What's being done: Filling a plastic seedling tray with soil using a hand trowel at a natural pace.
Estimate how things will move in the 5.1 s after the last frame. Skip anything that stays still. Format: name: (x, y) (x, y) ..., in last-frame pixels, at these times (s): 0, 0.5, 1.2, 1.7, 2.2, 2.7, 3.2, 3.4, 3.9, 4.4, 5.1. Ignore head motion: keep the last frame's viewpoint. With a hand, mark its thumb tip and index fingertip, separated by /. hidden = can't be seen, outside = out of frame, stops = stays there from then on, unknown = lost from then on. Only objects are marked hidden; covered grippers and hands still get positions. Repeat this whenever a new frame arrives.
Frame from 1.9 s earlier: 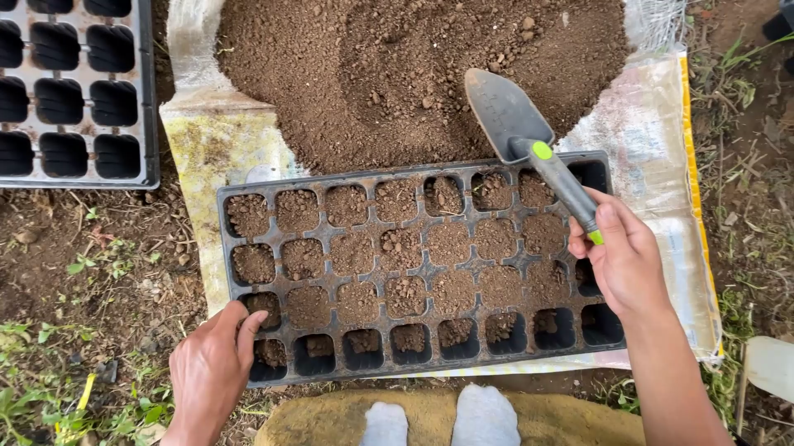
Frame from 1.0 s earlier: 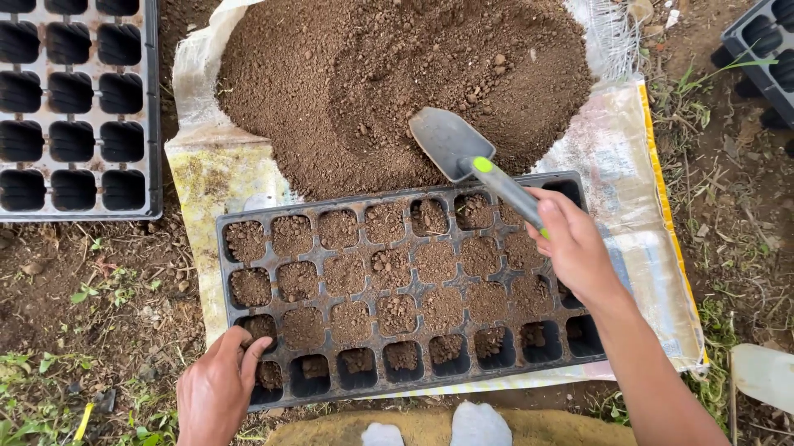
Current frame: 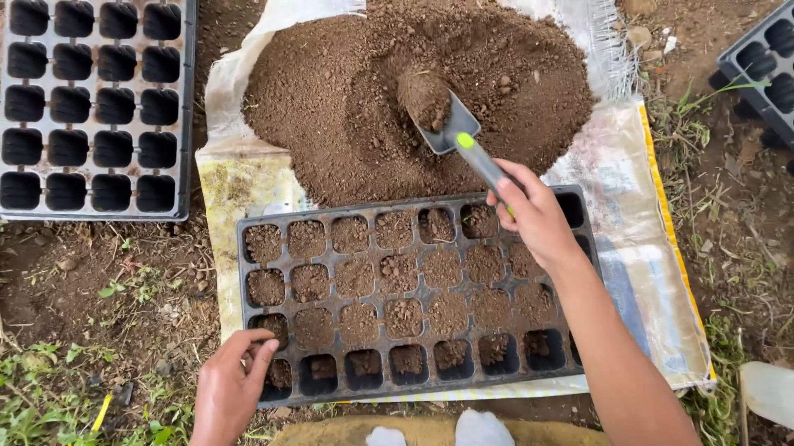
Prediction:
grey hand trowel with green accents: (462, 138) (478, 125) (534, 241) (539, 225) (532, 218) (558, 215) (545, 210) (540, 209) (589, 209) (581, 209) (594, 220)
right hand: (500, 184)/(487, 161) (517, 179)/(508, 145) (613, 264)/(586, 239) (632, 221)/(630, 217) (625, 207)/(622, 208) (658, 196)/(649, 202) (642, 191)/(635, 194) (637, 188)/(631, 191) (699, 192)/(687, 198) (689, 192)/(682, 195) (703, 212)/(697, 212)

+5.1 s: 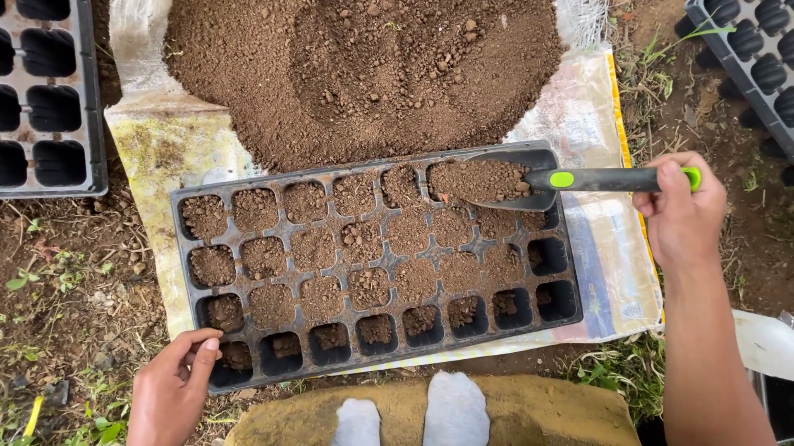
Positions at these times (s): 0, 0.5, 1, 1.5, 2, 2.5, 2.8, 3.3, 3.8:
grey hand trowel with green accents: (555, 180) (553, 177) (584, 179) (599, 186) (591, 185) (596, 192) (605, 196) (607, 199) (642, 206)
left hand: (211, 348)/(216, 342) (210, 347)/(213, 342) (205, 345)/(198, 329) (202, 342)/(179, 319) (204, 345)/(182, 321) (204, 345)/(182, 321) (196, 342)/(187, 318) stops
right hand: (663, 166)/(657, 166) (659, 165)/(653, 165) (686, 173)/(676, 176) (721, 181)/(710, 184) (712, 186)/(702, 191) (724, 203)/(713, 205) (731, 207)/(720, 212) (739, 213)/(729, 213) (760, 232)/(747, 233)

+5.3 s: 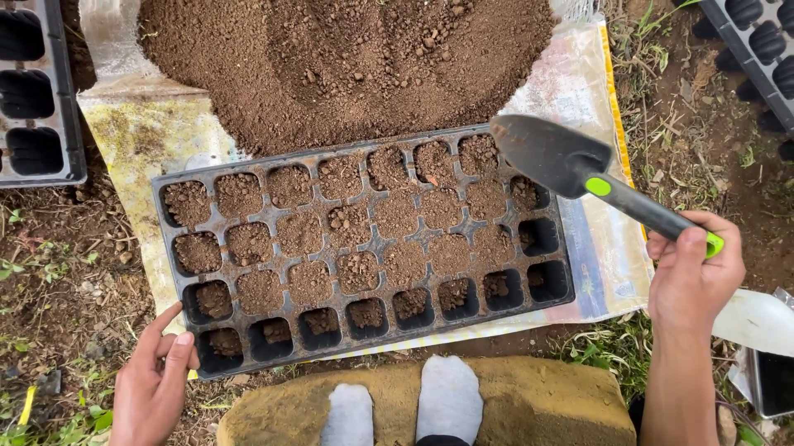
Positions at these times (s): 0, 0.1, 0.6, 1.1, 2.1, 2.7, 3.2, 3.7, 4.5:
grey hand trowel with green accents: (593, 183) (591, 187) (562, 196) (544, 189) (536, 192) (547, 186) (539, 181) (552, 178) (536, 185)
left hand: (183, 337)/(173, 308) (186, 338)/(173, 307) (185, 337)/(171, 308) (184, 337)/(167, 308) (186, 335)/(172, 310) (181, 335)/(164, 302) (222, 306)/(229, 269) (430, 187)/(421, 179) (340, 139)/(336, 157)
right hand: (690, 227)/(690, 217) (689, 231)/(689, 221) (658, 237)/(655, 224) (639, 227)/(632, 212) (640, 222)/(631, 206) (655, 206)/(647, 196) (645, 198)/(637, 187) (661, 199)/(652, 190) (639, 197)/(633, 189)

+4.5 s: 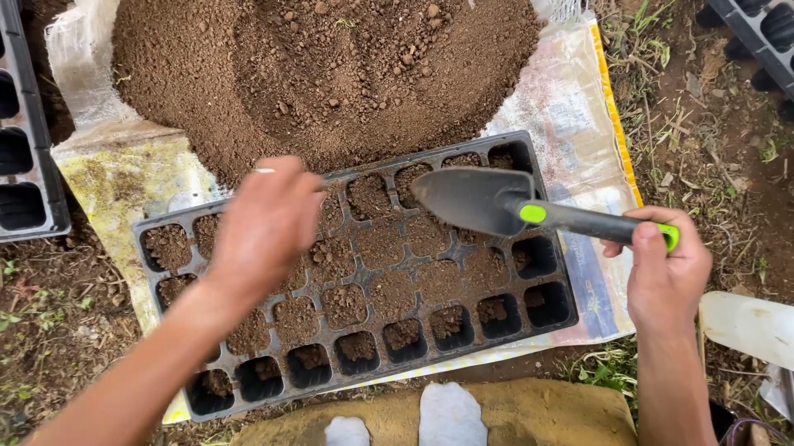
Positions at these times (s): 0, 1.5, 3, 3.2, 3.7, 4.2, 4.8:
grey hand trowel with green accents: (527, 212) (527, 210) (365, 121) (340, 106) (410, 75) (374, 79) (342, 93)
left hand: (310, 185)/(309, 202) (152, 266)/(142, 252) (125, 314)/(112, 285) (124, 314)/(112, 296) (117, 319)/(106, 282) (113, 328)/(105, 296) (133, 325)/(119, 298)
right hand: (640, 225)/(633, 215) (643, 236)/(636, 228) (416, 184)/(406, 153) (395, 172)/(387, 145) (481, 161)/(456, 123) (471, 125)/(438, 98) (450, 98)/(416, 81)

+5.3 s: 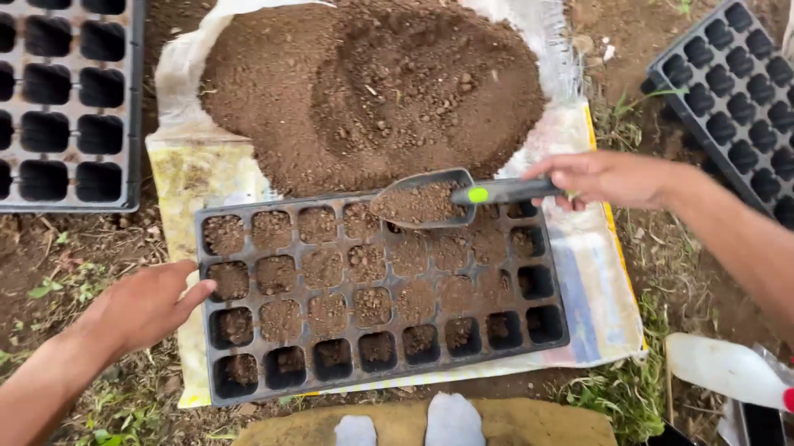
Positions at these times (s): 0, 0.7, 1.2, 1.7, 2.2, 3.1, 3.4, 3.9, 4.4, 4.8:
grey hand trowel with green accents: (471, 196) (450, 179) (422, 184) (419, 180) (429, 179) (404, 198) (420, 187) (400, 215) (393, 274) (365, 322)
left hand: (208, 283)/(190, 276) (218, 291)/(188, 264) (215, 293)/(191, 265) (213, 301)/(184, 261) (208, 308)/(184, 266) (211, 308)/(191, 264) (213, 302)/(195, 274) (215, 298)/(195, 280) (208, 295)/(193, 278) (204, 297)/(193, 276)
right hand: (555, 182)/(524, 177) (475, 192)/(476, 178) (446, 189)/(446, 174) (442, 185)/(440, 169) (453, 182)/(447, 168) (434, 205)/(423, 185) (445, 198)/(437, 177) (428, 213)/(416, 197) (424, 277)/(414, 259) (404, 320)/(398, 307)

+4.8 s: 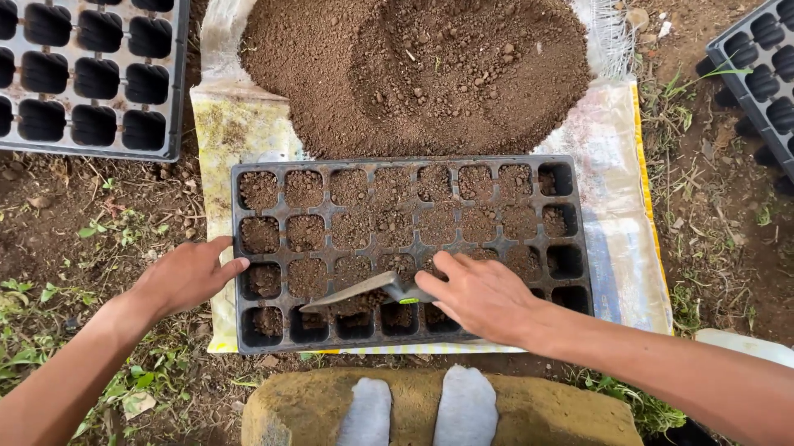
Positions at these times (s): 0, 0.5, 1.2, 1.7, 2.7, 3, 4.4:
grey hand trowel with green accents: (397, 294) (395, 288) (507, 111) (479, 115) (501, 108) (509, 104) (685, 176)
right hand: (436, 294)/(431, 281) (438, 289)/(425, 276) (530, 150)/(535, 132) (501, 151)/(498, 137) (504, 147)/(506, 130) (509, 146)/(508, 124) (726, 200)/(718, 172)

